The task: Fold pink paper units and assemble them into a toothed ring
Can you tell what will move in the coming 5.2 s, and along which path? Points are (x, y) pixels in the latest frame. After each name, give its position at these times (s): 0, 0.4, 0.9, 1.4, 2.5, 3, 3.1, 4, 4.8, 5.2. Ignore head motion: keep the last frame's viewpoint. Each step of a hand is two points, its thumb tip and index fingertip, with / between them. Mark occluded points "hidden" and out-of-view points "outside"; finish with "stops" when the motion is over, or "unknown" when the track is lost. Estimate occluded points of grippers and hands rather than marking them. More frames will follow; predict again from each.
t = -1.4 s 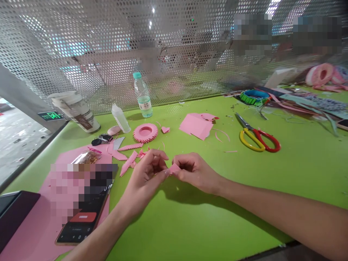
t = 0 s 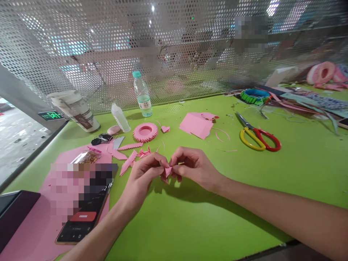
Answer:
folded pink paper unit: (167, 173) (169, 165) (169, 163) (171, 163) (170, 162) (169, 164) (169, 165) (158, 177) stops
folded pink paper unit: hidden hidden hidden hidden hidden hidden hidden hidden (147, 159) (153, 162)
left hand: (166, 167)/(167, 167) (173, 164)/(168, 161) (168, 164)/(170, 168) (170, 166)/(172, 172) (168, 163)/(166, 174) (169, 162)/(166, 173) (168, 162)/(166, 174) (143, 156)/(147, 150) (140, 164)/(149, 160) (156, 159)/(156, 157)
right hand: (170, 170)/(173, 168) (171, 163)/(172, 165) (167, 163)/(171, 164) (172, 161)/(174, 166) (172, 160)/(183, 170) (173, 163)/(185, 171) (173, 162)/(182, 172) (170, 158)/(178, 167) (173, 157)/(184, 164) (169, 161)/(183, 164)

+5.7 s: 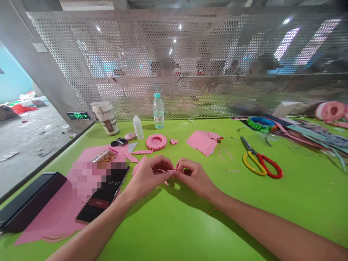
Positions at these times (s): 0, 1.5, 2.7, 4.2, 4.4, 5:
folded pink paper unit: (170, 171) (170, 163) (172, 169) (174, 166) stops
folded pink paper unit: (175, 171) (182, 162) (177, 169) (181, 165) (181, 162) (184, 163)
left hand: (176, 173)/(174, 171) (172, 164)/(169, 158) (178, 170)/(178, 172) (174, 164)/(171, 165) (177, 166)/(172, 168) (176, 168)/(172, 165)
right hand: (170, 171)/(180, 178) (178, 165)/(177, 165) (173, 171)/(177, 171) (181, 165)/(182, 167) (183, 162)/(184, 164) (182, 165)/(181, 167)

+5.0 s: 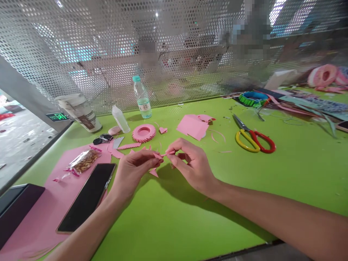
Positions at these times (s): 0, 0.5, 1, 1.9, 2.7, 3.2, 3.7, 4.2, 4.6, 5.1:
folded pink paper unit: (170, 153) (168, 156) (168, 154) (167, 150) (166, 157) (166, 160) (165, 162) (165, 163) (164, 155) (164, 158)
left hand: (162, 160)/(159, 156) (159, 160)/(158, 155) (158, 157)/(156, 153) (158, 156)/(155, 149) (160, 158)/(157, 156) (159, 157)/(157, 156) (158, 156)/(154, 157) (158, 156)/(154, 159) (164, 161)/(160, 151) (164, 161)/(163, 157)
right hand: (168, 155)/(167, 157) (167, 157)/(165, 161) (166, 157)/(162, 156) (166, 154)/(167, 152) (167, 160)/(169, 162) (166, 161)/(168, 165) (165, 163)/(168, 168) (166, 164)/(167, 168) (165, 156)/(167, 153) (162, 156)/(166, 154)

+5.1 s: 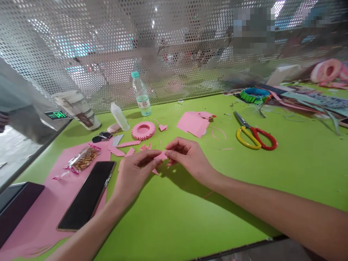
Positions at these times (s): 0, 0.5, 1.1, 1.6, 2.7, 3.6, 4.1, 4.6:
folded pink paper unit: (155, 171) (155, 171) (156, 174) (165, 153) (166, 157) (165, 160) (164, 158) (161, 154)
folded pink paper unit: (160, 157) (143, 147) (146, 148) (152, 152) (159, 155) stops
folded pink paper unit: (164, 155) (146, 146) (148, 147) (155, 153) (161, 155) stops
left hand: (164, 158)/(163, 155) (149, 148)/(143, 145) (151, 147)/(144, 142) (157, 152)/(153, 148) (161, 159)/(157, 155) (158, 158)/(154, 156) (158, 159)/(155, 158) (165, 160)/(164, 151)
right hand: (162, 153)/(166, 152) (159, 164)/(158, 159) (156, 179)/(157, 176) (164, 155)/(167, 154) (167, 159)/(169, 163) (165, 162)/(167, 168) (167, 160)/(167, 165) (163, 153)/(166, 149)

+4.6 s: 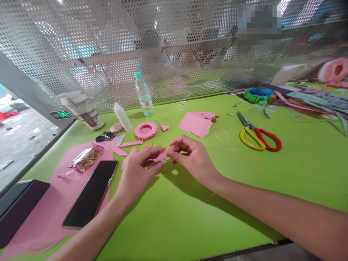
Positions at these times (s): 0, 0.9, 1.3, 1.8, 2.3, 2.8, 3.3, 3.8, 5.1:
folded pink paper unit: (164, 154) (141, 145) (143, 146) (158, 155) stops
folded pink paper unit: (160, 157) (138, 145) (139, 146) (153, 156) stops
folded pink paper unit: (162, 156) (139, 145) (141, 146) (156, 156) stops
folded pink paper unit: hidden (152, 159) (154, 160) (170, 152) (167, 149) (167, 151) (171, 151) (171, 151) (168, 153)
left hand: (168, 161)/(166, 151) (146, 144)/(136, 142) (147, 144)/(137, 138) (165, 159)/(163, 149) (163, 155)/(163, 149) stops
right hand: (166, 153)/(169, 149) (158, 180)/(151, 170) (160, 172)/(154, 172) (167, 151)/(168, 149) (168, 149)/(171, 146) (170, 150)/(171, 149) (169, 152)/(172, 152) (170, 152)/(171, 150) (165, 154)/(166, 154)

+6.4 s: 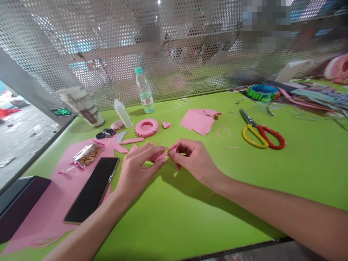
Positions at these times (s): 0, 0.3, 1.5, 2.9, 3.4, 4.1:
folded pink paper unit: (171, 152) (171, 153) (172, 161) (174, 156) (174, 154) (167, 155)
right hand: (167, 155)/(169, 156) (168, 155)/(168, 158) (170, 161)/(171, 168) (169, 157)/(170, 161) (170, 157)/(170, 160) (167, 153)/(168, 152)

